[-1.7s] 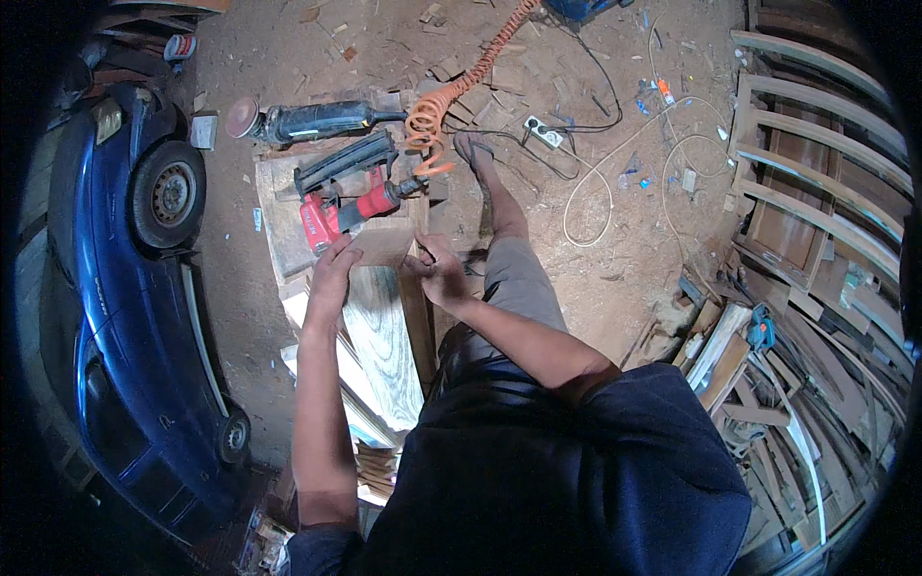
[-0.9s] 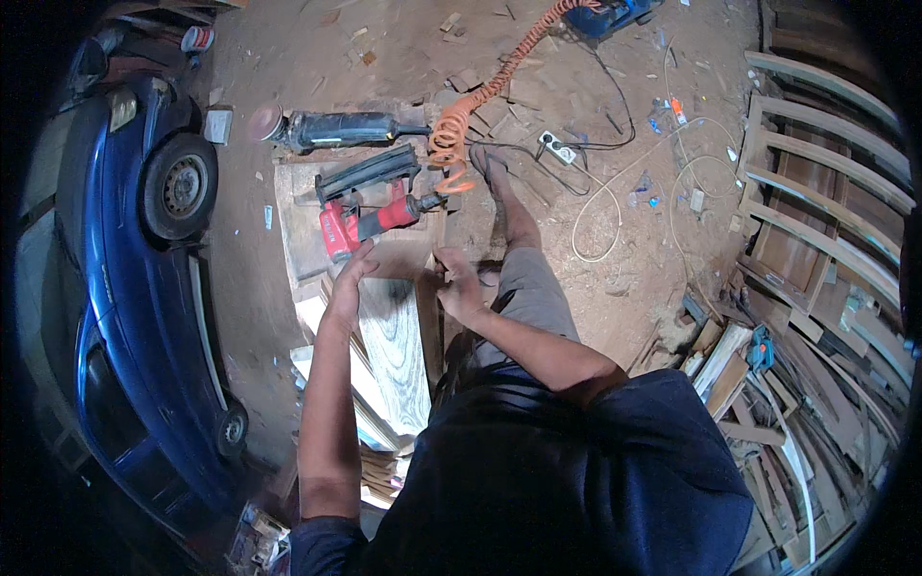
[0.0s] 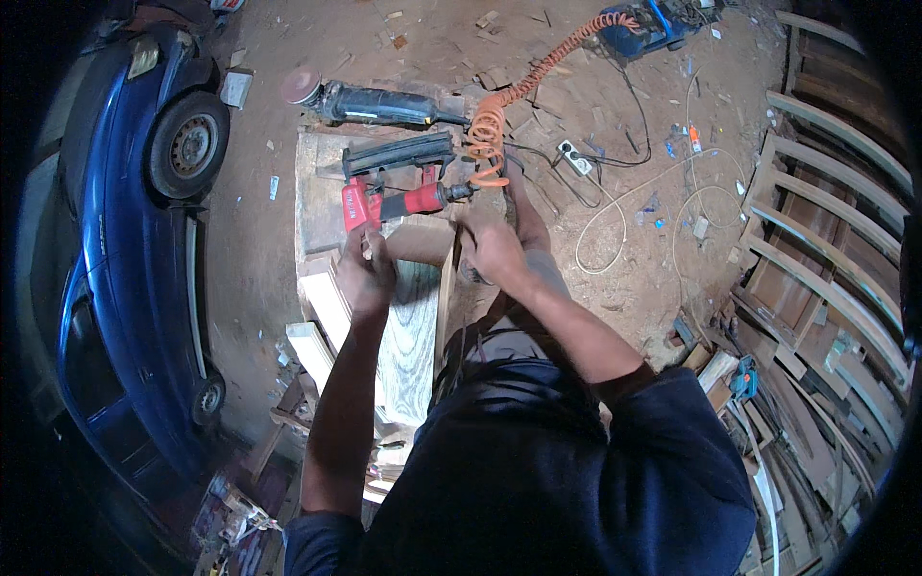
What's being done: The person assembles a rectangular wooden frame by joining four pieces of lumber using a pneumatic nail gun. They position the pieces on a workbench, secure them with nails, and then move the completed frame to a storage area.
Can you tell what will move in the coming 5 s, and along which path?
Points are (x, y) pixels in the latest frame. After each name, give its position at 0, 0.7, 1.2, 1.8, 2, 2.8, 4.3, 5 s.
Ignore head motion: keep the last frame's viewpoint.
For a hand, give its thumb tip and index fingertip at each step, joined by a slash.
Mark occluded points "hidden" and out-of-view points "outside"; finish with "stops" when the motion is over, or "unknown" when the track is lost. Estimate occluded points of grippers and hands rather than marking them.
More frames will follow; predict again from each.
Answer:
red pneumatic nail gun: (392, 187) (374, 159) (462, 183) (452, 182) (450, 180) (475, 189) (496, 194) (561, 231)
left hand: (376, 232)/(371, 225) (369, 235)/(373, 241) (366, 238)/(375, 243) (369, 242)/(379, 249) (366, 242)/(376, 247) (360, 240)/(374, 243) (359, 237)/(375, 243) (403, 283)/(403, 270)
right hand: (458, 244)/(452, 223) (399, 185)/(376, 150) (465, 185)/(478, 188) (453, 187)/(470, 189) (455, 188)/(470, 188) (482, 195)/(498, 199) (505, 202)/(515, 211) (560, 241)/(553, 235)

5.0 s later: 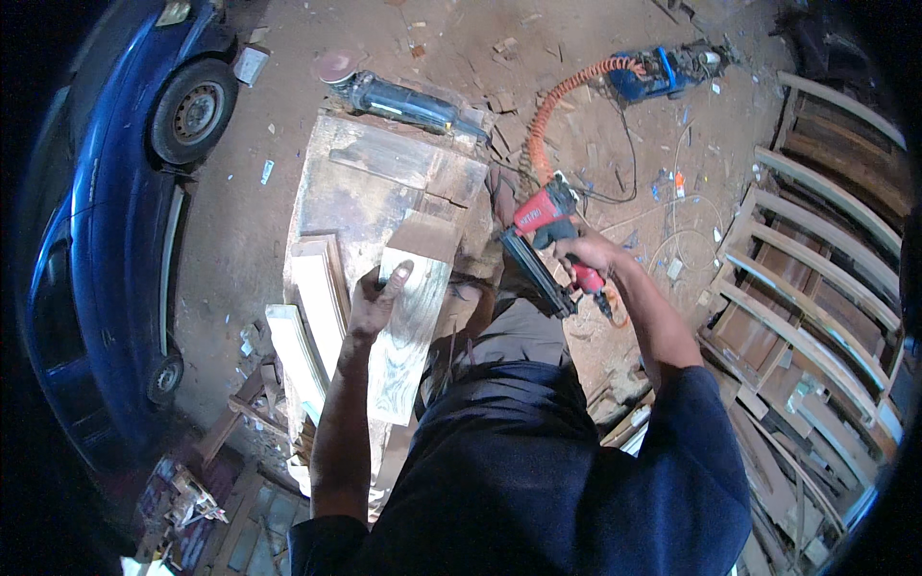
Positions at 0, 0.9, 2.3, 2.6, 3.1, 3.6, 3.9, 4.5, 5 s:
red pneumatic nail gun: (553, 245) (395, 175) stops
rectangular wooden frame: (411, 310) (390, 343) (397, 309) stops
left hand: (401, 272)/(401, 261) (322, 419)/(331, 370) (370, 278)/(379, 296) (384, 245)/(391, 233) (396, 248)/(393, 232) (429, 263)/(422, 254) (427, 265)/(419, 254) (425, 264)/(419, 253) (416, 262)/(410, 254)
right hand: (552, 253)/(544, 248) (448, 215)/(449, 196) (437, 254)/(429, 251) (429, 254)/(424, 250) (435, 260)/(427, 254) (442, 254)/(433, 257) (439, 252)/(433, 252) (446, 250)/(441, 256) (446, 264)/(444, 258)

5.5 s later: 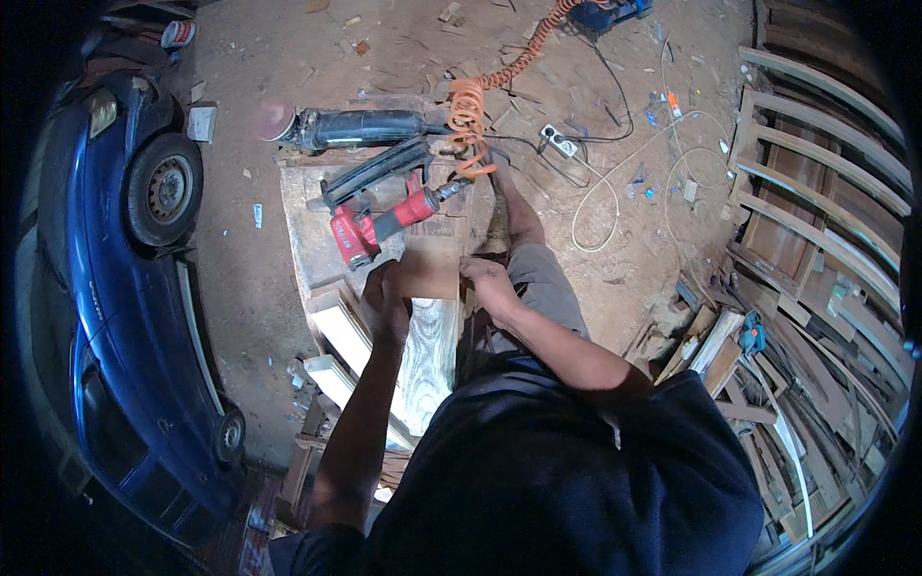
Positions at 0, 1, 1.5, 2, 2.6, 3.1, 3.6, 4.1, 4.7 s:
red pneumatic nail gun: (379, 206) (379, 206) (372, 193) (489, 205) (497, 216) (489, 207) (479, 211) (474, 210) (468, 210)
rectangular wooden frame: (428, 334) (446, 333) (437, 333) stops
left hand: (389, 270)/(393, 259) (393, 270)/(393, 258) (420, 281)/(416, 280) stops
right hand: (459, 271)/(455, 264) (454, 264)/(453, 250) (383, 214)/(374, 196) (491, 214)/(499, 217) (507, 220)/(518, 223) (505, 215)/(514, 215) (490, 220)/(497, 222) (486, 214)/(490, 223) (479, 215)/(486, 218)

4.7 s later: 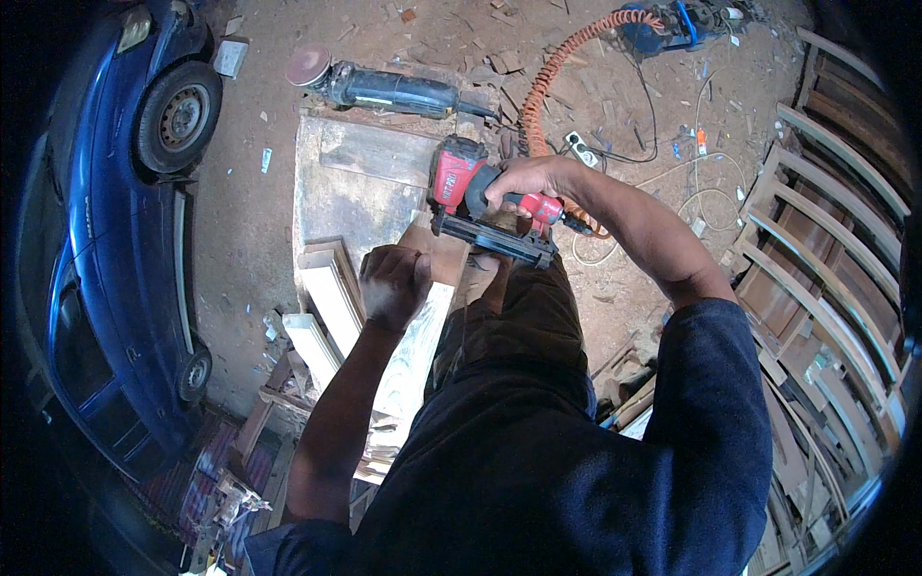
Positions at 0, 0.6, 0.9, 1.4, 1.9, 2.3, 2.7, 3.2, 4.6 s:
red pneumatic nail gun: (483, 199) (473, 194) (471, 187) (469, 190) (460, 191) (494, 194) (530, 275) (518, 478) (455, 213)
rectangular wooden frame: (418, 314) (417, 316) (417, 315) (418, 315) (420, 317) (423, 309) (411, 282) (411, 282) (428, 308)
left hand: (427, 257)/(418, 261) (425, 257)/(418, 261) (424, 258)/(418, 262) (422, 257)/(417, 263) (423, 257)/(417, 260) (425, 257)/(417, 261) (490, 349)/(457, 310) (456, 462)/(418, 452) (420, 246)/(410, 237)
right hand: (492, 206)/(498, 210) (484, 202)/(492, 205) (480, 193)/(489, 198) (476, 197)/(482, 201) (467, 199)/(474, 203) (503, 199)/(510, 207) (553, 253)/(548, 260) (557, 399)/(552, 400) (476, 204)/(478, 192)

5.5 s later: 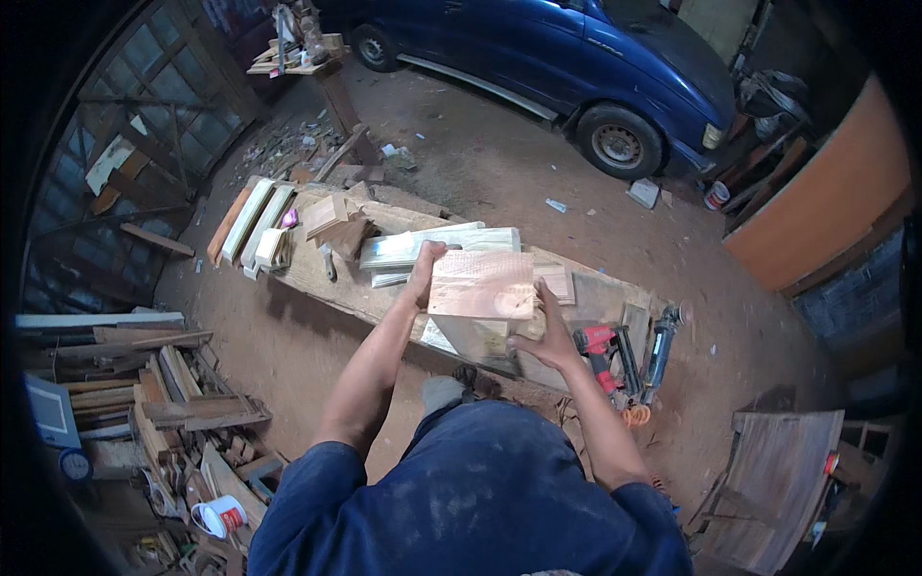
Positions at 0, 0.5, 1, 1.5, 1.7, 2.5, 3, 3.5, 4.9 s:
rectangular wooden frame: (480, 305) (482, 309) (489, 297) (490, 308) (490, 308) (490, 308) (490, 308) (490, 308) (516, 323)
hatchet with wooden handle: hidden hidden hidden (220, 509) (220, 509) (258, 545) (292, 385) (468, 379) (416, 295)
left hand: (439, 242)/(465, 250) (440, 243)/(461, 250) (385, 426)/(386, 431) (405, 526)/(407, 521) (346, 528)/(352, 522) (258, 542)/(262, 540) (305, 476)/(308, 464) (411, 262)/(426, 256) (447, 336)/(467, 260)
right hand: (510, 340)/(540, 285) (498, 352)/(533, 290) (520, 365)/(554, 327) (464, 423)/(464, 403) (408, 405)/(413, 384) (352, 474)/(366, 456) (260, 415)/(276, 401) (447, 404)/(473, 381) (446, 346)/(476, 331)

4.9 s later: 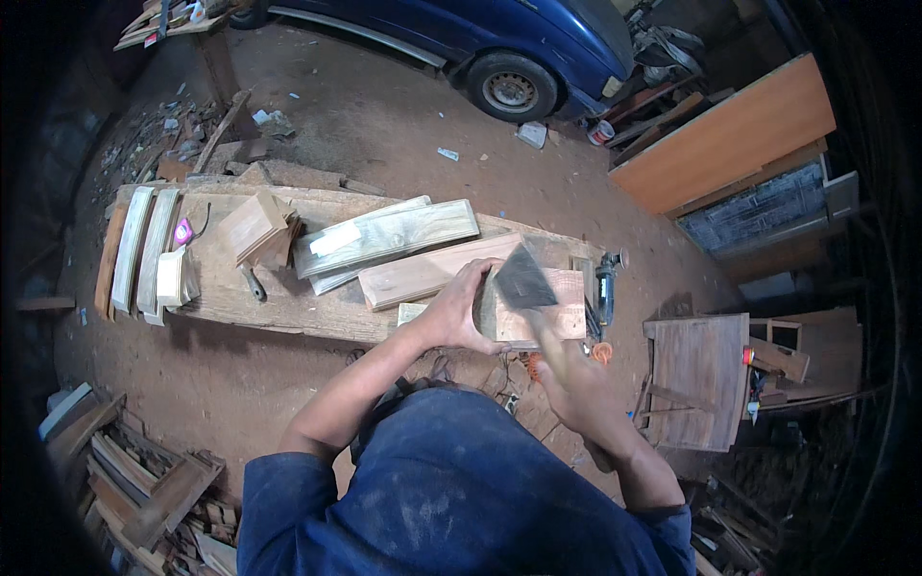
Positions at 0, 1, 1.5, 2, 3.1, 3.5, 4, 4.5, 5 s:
red pneumatic nail gun: (572, 305) (572, 305) (572, 305) (572, 305) (578, 301) (657, 318) (640, 311) (653, 306) (582, 309)
rectangular wooden frame: (530, 310) (522, 307) (517, 310) (512, 307) (502, 304) (511, 313) (516, 311) (512, 306) (498, 310)
hatchet with wooden handle: (547, 338) (629, 367) (617, 347) (618, 341) (533, 296) stops
left hand: (503, 349)/(500, 263) (547, 286)/(530, 269) (549, 290)/(530, 271) (556, 285)/(545, 268) (559, 278)/(548, 269) (569, 284)/(561, 273) (563, 282)/(561, 268) (537, 248)/(532, 248) (488, 234)/(505, 273)
right hand: (543, 368)/(557, 342) (600, 390)/(611, 385) (593, 357)/(608, 343) (595, 349)/(603, 345) (566, 313)/(575, 306) (657, 338)/(651, 322) (645, 338)/(639, 319) (655, 338)/(644, 302) (594, 342)/(585, 310)

